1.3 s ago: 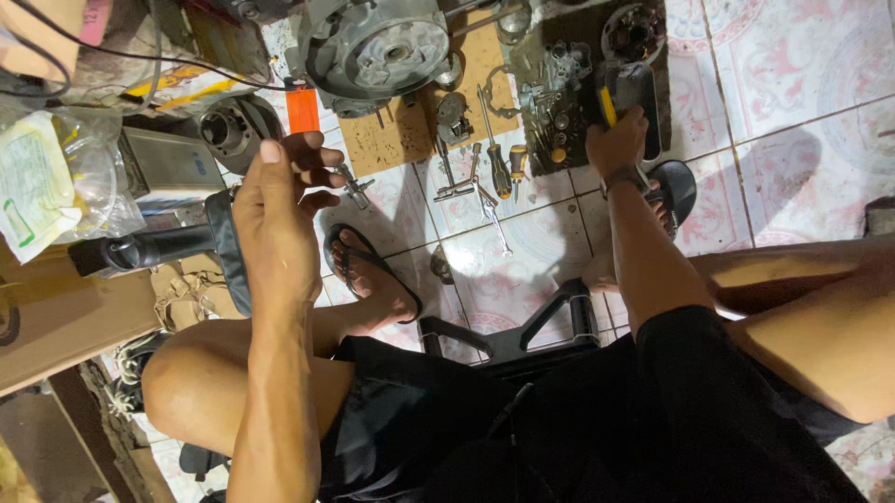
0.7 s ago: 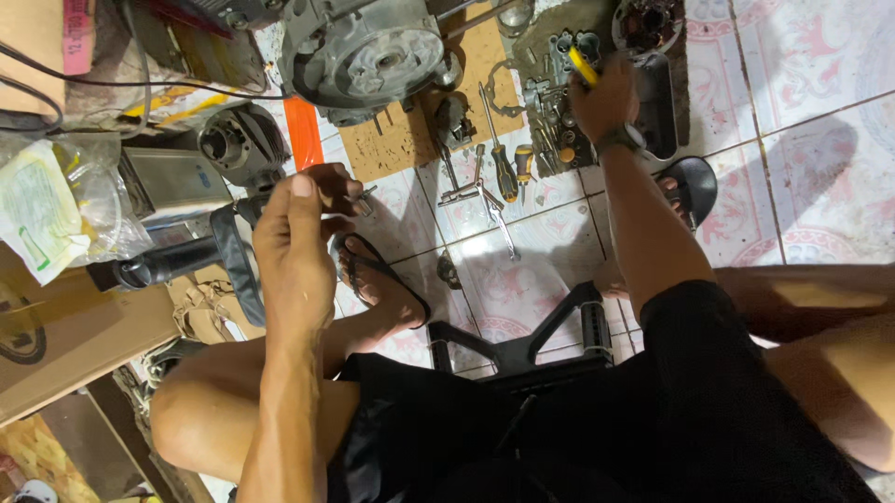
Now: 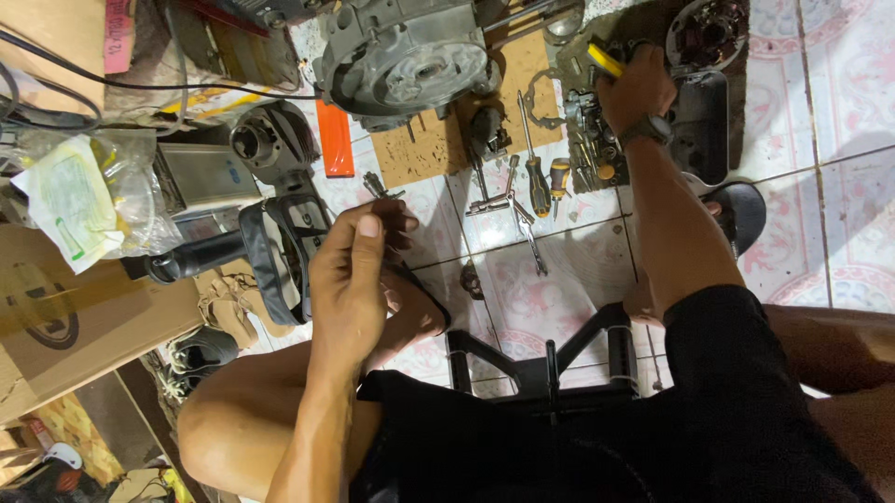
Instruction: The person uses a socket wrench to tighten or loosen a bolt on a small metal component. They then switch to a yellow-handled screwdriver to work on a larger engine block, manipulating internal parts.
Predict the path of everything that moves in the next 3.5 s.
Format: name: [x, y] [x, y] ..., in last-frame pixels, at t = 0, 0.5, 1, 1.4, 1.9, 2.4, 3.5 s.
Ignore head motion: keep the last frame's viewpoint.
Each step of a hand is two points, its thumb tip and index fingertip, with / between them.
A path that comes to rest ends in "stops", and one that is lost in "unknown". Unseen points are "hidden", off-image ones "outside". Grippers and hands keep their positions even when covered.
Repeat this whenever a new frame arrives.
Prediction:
yellow and grey utility knife: [606, 60] [530, 89] [492, 405] [652, 409] outside outside outside
small grey metal engine housing with bores: [610, 59] [499, 121] [388, 417] [303, 419] [313, 377] [319, 363] [334, 350]
left hand: [371, 220]/[400, 216] [392, 249]/[434, 223] [289, 448]/[316, 293] [172, 439]/[303, 341] [220, 372]/[327, 292] [241, 358]/[340, 321] [253, 350]/[301, 295]
right hand: [602, 74]/[634, 57] [520, 122]/[535, 106] [432, 431]/[425, 413] [632, 382]/[472, 338] outside outside outside

